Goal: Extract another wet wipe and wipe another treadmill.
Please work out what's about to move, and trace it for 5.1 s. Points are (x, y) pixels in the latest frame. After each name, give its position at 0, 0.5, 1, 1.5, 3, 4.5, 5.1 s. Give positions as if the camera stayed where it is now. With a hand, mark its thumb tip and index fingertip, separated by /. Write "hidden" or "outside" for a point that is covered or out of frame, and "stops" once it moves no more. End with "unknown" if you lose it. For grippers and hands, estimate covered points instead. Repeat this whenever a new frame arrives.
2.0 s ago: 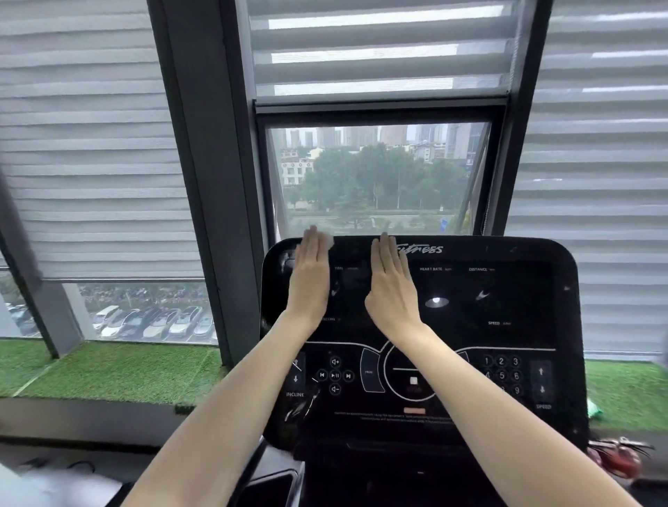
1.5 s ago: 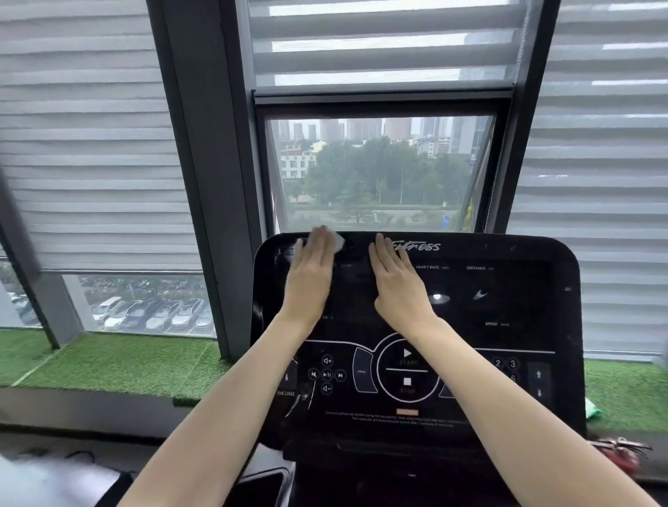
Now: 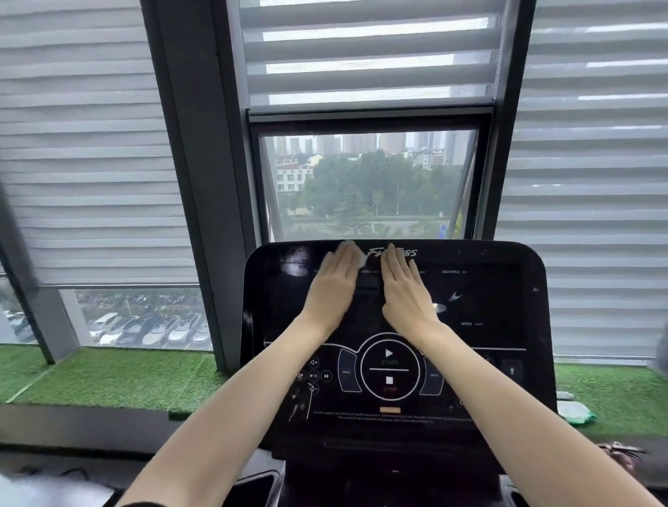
folded white wet wipe: (357, 255) (319, 239) (372, 251) (350, 246) (384, 248) (417, 246) (460, 253)
left hand: (338, 285)/(348, 252) (307, 275)/(313, 230) (355, 280)/(363, 238) (331, 274)/(340, 236) (363, 282)/(377, 238) (398, 277)/(410, 233) (446, 279)/(454, 243)
right hand: (399, 294)/(388, 245) (401, 296)/(387, 248) (404, 295)/(388, 251) (408, 303)/(388, 259) (453, 305)/(435, 262) (499, 315)/(484, 270) (491, 321)/(482, 275)

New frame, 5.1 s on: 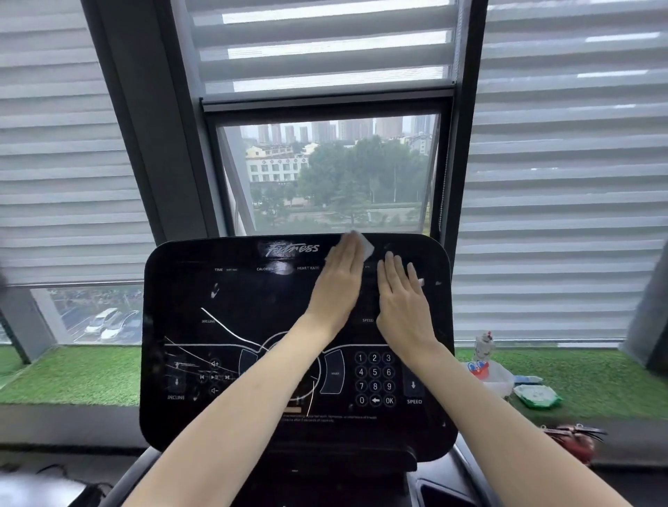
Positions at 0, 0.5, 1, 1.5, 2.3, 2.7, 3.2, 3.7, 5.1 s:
folded white wet wipe: (362, 247) (344, 236) (382, 251) (373, 238) (397, 240) (435, 265) (436, 247) (439, 269) (447, 317)
left hand: (350, 275)/(356, 237) (329, 268)/(335, 226) (359, 274)/(370, 247) (350, 267)/(365, 224) (378, 264)/(393, 225) (404, 283)/(431, 248) (404, 262)/(436, 231) (402, 284)/(437, 257) (413, 325)/(460, 303)
right hand: (395, 317)/(388, 270) (396, 318)/(388, 270) (400, 313)/(389, 268) (425, 329)/(412, 281) (421, 335)/(410, 282) (439, 346)/(427, 305) (451, 366)/(439, 330) (448, 366)/(440, 332) (458, 398)/(441, 371)

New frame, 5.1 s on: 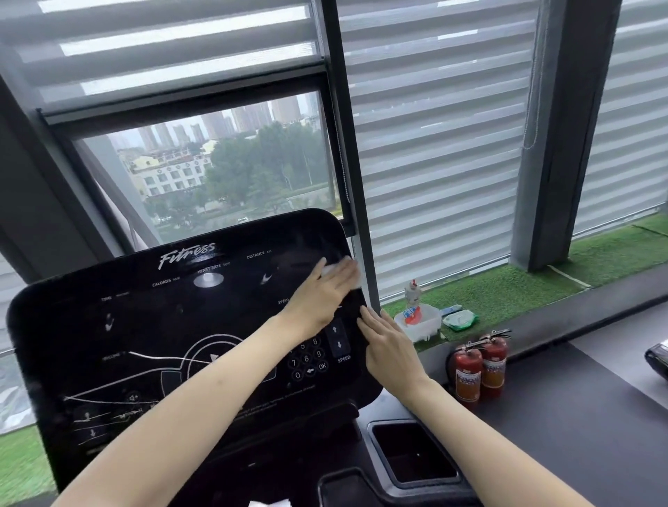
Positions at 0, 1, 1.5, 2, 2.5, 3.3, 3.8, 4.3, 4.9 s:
folded white wet wipe: (352, 276) (356, 300) (360, 291) (317, 256) (357, 275) (371, 322) (364, 294) (369, 311) (381, 352)
left hand: (326, 292)/(359, 261) (336, 298)/(343, 284) (343, 291)/(331, 289) (306, 251)/(309, 241) (342, 265)/(347, 275) (344, 320)/(361, 321) (334, 309)/(358, 297) (342, 330)/(363, 320) (359, 365)/(369, 362)
right hand: (375, 342)/(360, 325) (367, 290)/(367, 289) (375, 284)/(375, 284) (363, 299)/(358, 292) (371, 329)/(360, 307) (383, 360)/(373, 326) (397, 361)/(390, 336) (399, 382)/(395, 339) (401, 388)/(399, 347)

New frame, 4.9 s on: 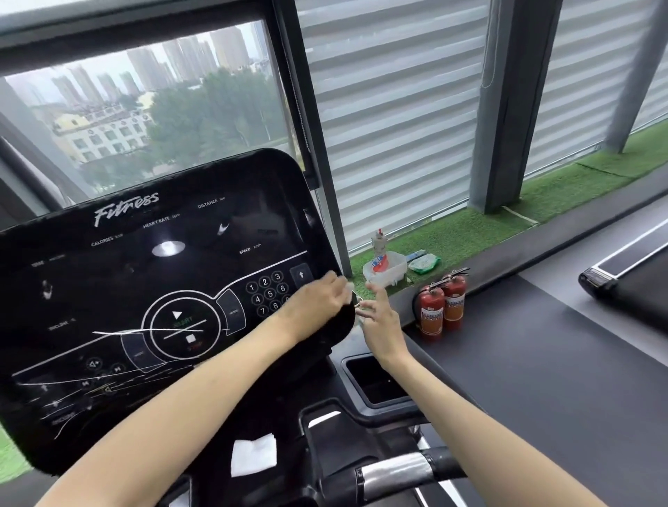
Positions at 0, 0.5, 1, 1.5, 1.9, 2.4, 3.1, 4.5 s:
folded white wet wipe: (349, 292) (344, 333) (337, 337) (333, 243) (285, 182) (273, 209) (248, 222) (208, 224)
left hand: (328, 307)/(338, 303) (334, 337)/(339, 334) (336, 337)/(329, 332) (297, 257)/(327, 249) (262, 210)/(283, 174) (253, 227)/(271, 206) (241, 230)/(247, 214) (205, 233)/(223, 222)
right hand: (369, 322)/(366, 286) (374, 325)/(366, 286) (373, 325)/(366, 287) (367, 299)/(352, 263) (329, 268)/(310, 232) (302, 261)/(279, 225) (300, 289)/(283, 251) (297, 293)/(284, 249)

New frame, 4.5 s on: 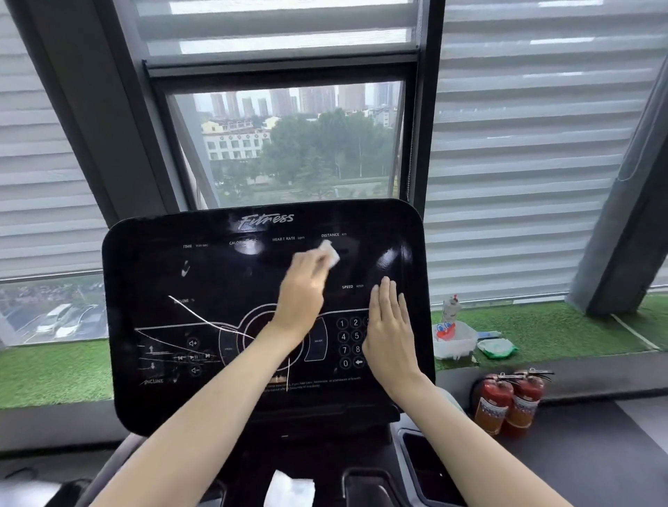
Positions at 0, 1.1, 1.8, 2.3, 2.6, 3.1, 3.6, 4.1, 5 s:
folded white wet wipe: (328, 254) (185, 260) (167, 270) (225, 293) (175, 269) (186, 256) (197, 279) (206, 294) (194, 257)
left hand: (322, 261)/(341, 256) (178, 288)/(187, 255) (157, 303)/(162, 266) (207, 310)/(224, 288) (179, 301)/(182, 267) (185, 289)/(193, 258) (192, 311)/(198, 277) (196, 326)/(203, 292) (183, 292)/(195, 259)
right hand: (382, 344)/(382, 296) (294, 355)/(296, 305) (287, 361)/(295, 301) (287, 360)/(295, 302) (289, 360)/(295, 302) (290, 337)/(293, 300) (289, 331)/(293, 299) (295, 343)/(293, 299) (297, 329)/(293, 299)

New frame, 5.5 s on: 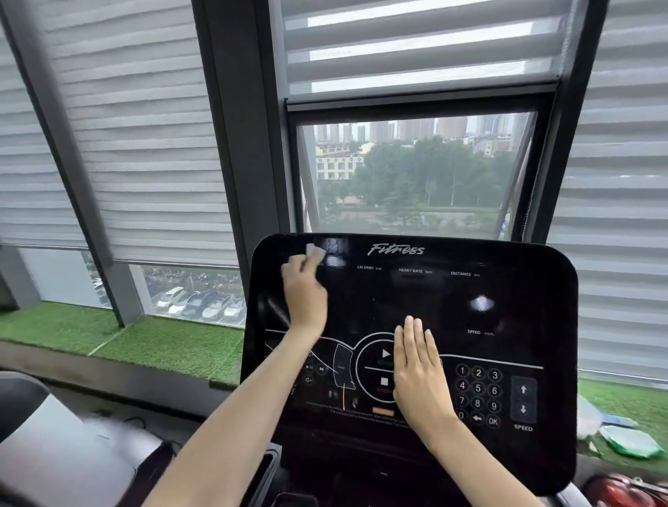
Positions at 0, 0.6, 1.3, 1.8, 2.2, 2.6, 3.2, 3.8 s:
folded white wet wipe: (315, 254) (357, 277) (382, 334) (358, 335) (392, 299) (397, 280) (463, 346) (519, 367)
left hand: (305, 283)/(317, 252) (350, 310)/(362, 276) (360, 345)/(377, 325) (337, 351)/(353, 329) (376, 325)/(393, 296) (387, 313)/(403, 280) (434, 353)/(458, 339) (490, 355)/(520, 358)
right hand: (412, 368)/(410, 332) (447, 379)/(434, 336) (442, 380)/(433, 338) (443, 383)/(433, 338) (452, 390)/(436, 339) (501, 403)/(488, 359) (499, 411)/(486, 357) (542, 465)/(521, 408)

